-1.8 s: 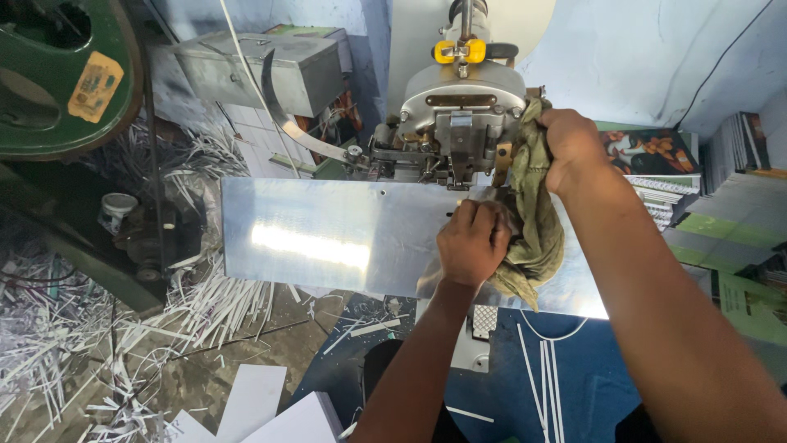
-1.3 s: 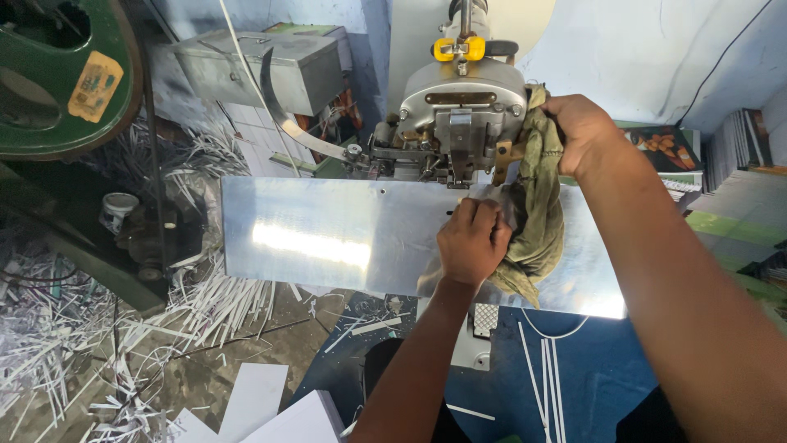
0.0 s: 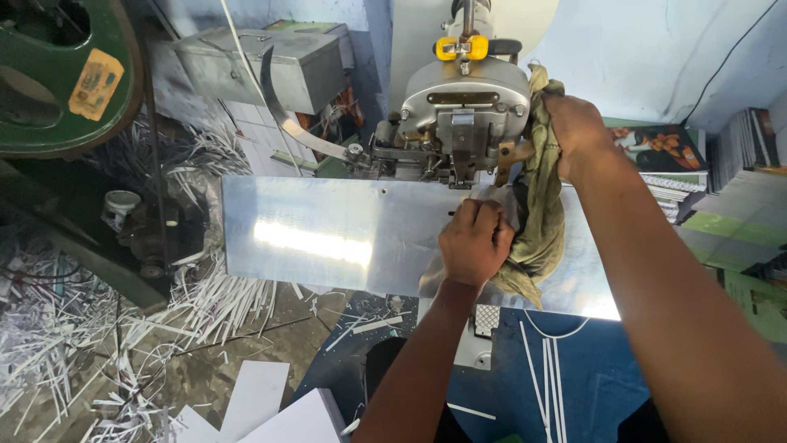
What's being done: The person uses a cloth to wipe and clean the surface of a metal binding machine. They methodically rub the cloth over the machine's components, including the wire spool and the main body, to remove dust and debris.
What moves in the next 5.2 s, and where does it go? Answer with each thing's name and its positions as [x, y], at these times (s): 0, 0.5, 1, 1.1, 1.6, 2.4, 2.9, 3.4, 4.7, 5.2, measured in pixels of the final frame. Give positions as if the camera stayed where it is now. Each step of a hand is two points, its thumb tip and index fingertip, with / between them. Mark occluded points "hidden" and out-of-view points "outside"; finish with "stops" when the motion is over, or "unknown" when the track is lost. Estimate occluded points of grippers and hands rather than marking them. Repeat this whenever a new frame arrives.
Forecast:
olive green cloth: [539, 203] [536, 205] [529, 206] [527, 207] [515, 205] [500, 202] [497, 207] [499, 212] [511, 231] [519, 228]
left hand: [503, 217]/[499, 210] [502, 218]/[496, 211] [503, 222]/[496, 212] [503, 222]/[496, 212] [501, 226]/[493, 214] [508, 231]/[491, 215] [510, 231]/[492, 215] [502, 236]/[487, 216] [503, 229]/[492, 201] [499, 239]/[494, 211]
right hand: [544, 95]/[535, 104] [542, 104]/[536, 111] [543, 115]/[539, 114] [542, 117]/[540, 112] [539, 129]/[538, 121] [529, 145]/[524, 137] [524, 160]/[515, 151] [513, 179]/[513, 158] [517, 176]/[501, 172] [552, 172]/[523, 168]

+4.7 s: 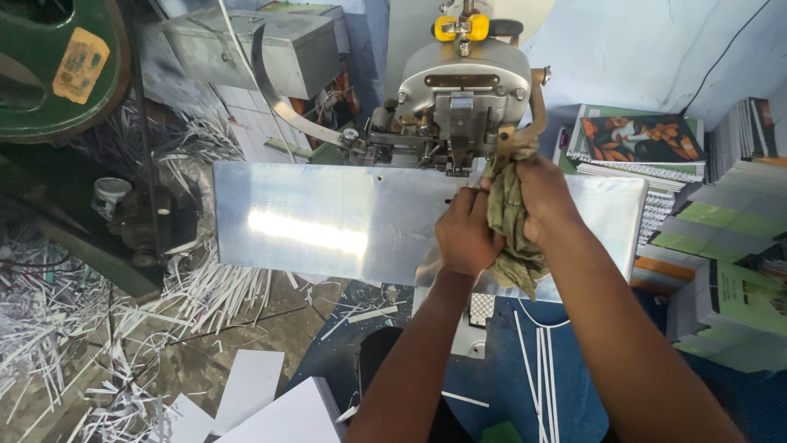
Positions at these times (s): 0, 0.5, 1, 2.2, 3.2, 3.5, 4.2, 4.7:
olive green cloth: [509, 219] [518, 215] [506, 216] [519, 217] stops
left hand: [502, 217]/[491, 188] [497, 226]/[493, 198] [498, 235]/[491, 199] [495, 217]/[493, 194] [501, 217]/[493, 196] [498, 216]/[490, 196] stops
right hand: [517, 163]/[500, 158] [553, 158]/[523, 154] [512, 181]/[518, 165] [524, 165]/[522, 156] [529, 119]/[533, 104] [522, 144]/[520, 126] [525, 159]/[520, 137] [526, 159]/[520, 133]

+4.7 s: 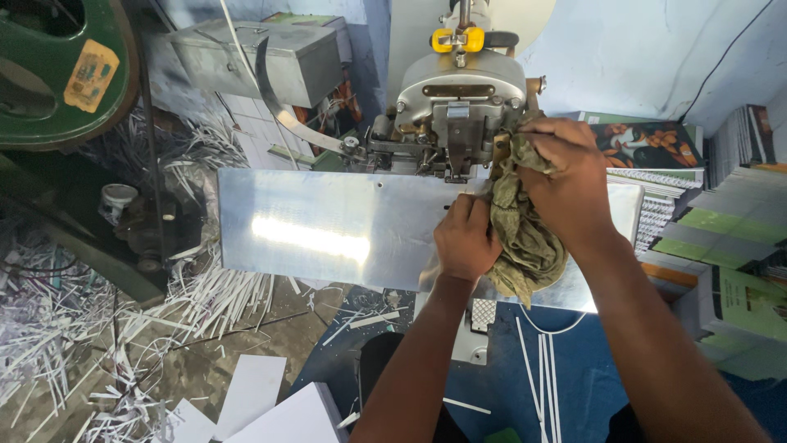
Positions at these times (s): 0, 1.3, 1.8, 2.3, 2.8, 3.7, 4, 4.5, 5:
olive green cloth: [520, 221] [522, 211] [525, 209] [527, 209] [533, 202] [550, 177] [546, 174] [542, 201] [536, 204]
right hand: [525, 166]/[519, 140] [574, 150]/[565, 143] [548, 120]/[535, 130] [542, 110]/[534, 116] [539, 88]/[536, 103] [609, 43]/[603, 47] [548, 56]/[571, 19] [544, 80]/[535, 71] [532, 82]/[535, 86]

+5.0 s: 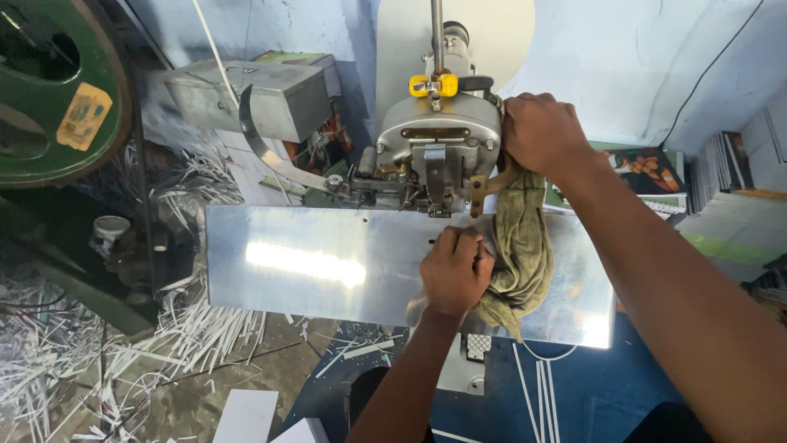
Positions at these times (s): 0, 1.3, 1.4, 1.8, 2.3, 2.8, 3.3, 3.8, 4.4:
olive green cloth: [523, 236] [520, 231] [518, 231] [519, 229] [520, 225] [522, 230] [518, 235] [509, 238] [495, 240]
right hand: [511, 120]/[515, 123] [519, 99]/[505, 124] [523, 98]/[504, 120] [528, 100]/[516, 114] [560, 85]/[558, 94] [524, 120]/[539, 115] [520, 133]/[526, 139] [520, 148]/[507, 146] [514, 170]/[506, 174]

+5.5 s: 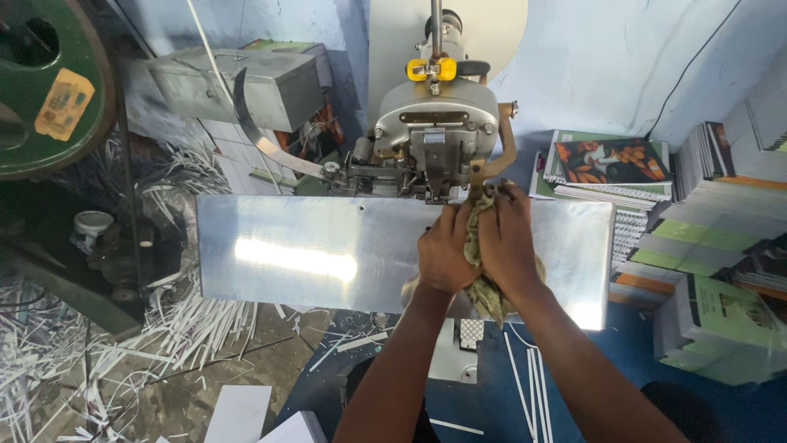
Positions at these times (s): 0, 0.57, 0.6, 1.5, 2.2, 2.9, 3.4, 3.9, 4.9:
olive green cloth: [477, 246] [479, 247] [478, 246] [478, 266] [478, 266] [478, 266] [478, 266] [478, 266] [486, 249]
brass lever arm: [505, 155] [505, 155] [505, 155] [499, 152] [499, 132] [486, 70] [490, 40] [493, 41] [505, 64]
left hand: [490, 238]/[470, 199] [490, 238]/[479, 213] [489, 238]/[479, 212] [493, 236]/[476, 213] [492, 241]/[478, 215] [493, 237]/[475, 219] [491, 239]/[476, 215] [492, 235]/[475, 215] [482, 228]/[468, 221]
right hand: [487, 210]/[488, 194] [489, 204]/[510, 176] [490, 204]/[505, 182] [468, 181]/[475, 183] [471, 145]/[483, 168] [467, 72]/[494, 121] [469, 40]/[488, 95] [470, 38]/[491, 106] [494, 234]/[505, 212]

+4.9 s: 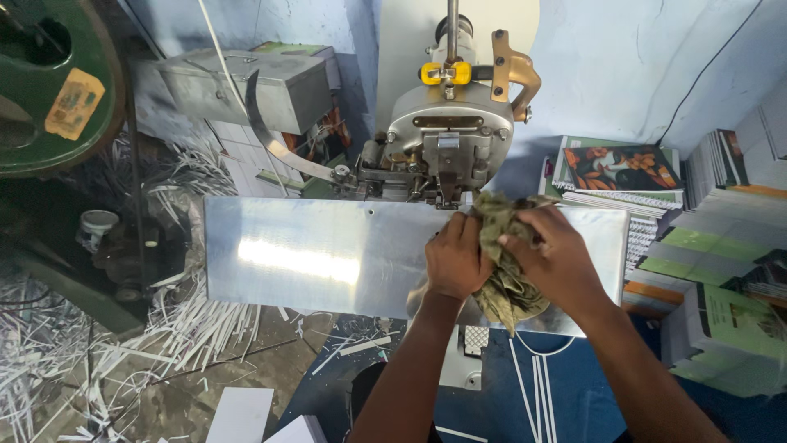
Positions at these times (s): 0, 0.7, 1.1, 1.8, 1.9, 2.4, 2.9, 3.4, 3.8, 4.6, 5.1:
olive green cloth: [502, 256] [492, 215] [477, 209] [480, 203] [480, 204] [482, 207] [482, 213] [482, 215] [491, 213] [471, 194] [470, 199]
right hand: [505, 240]/[516, 217] [504, 159]/[518, 112] [495, 166]/[492, 119] [491, 193]/[495, 163] [494, 194]/[495, 164] [492, 199]/[496, 169] [493, 212]/[489, 193] [493, 213]/[488, 194] [507, 203]/[502, 175] [484, 205]/[473, 164] [478, 204]/[479, 165]

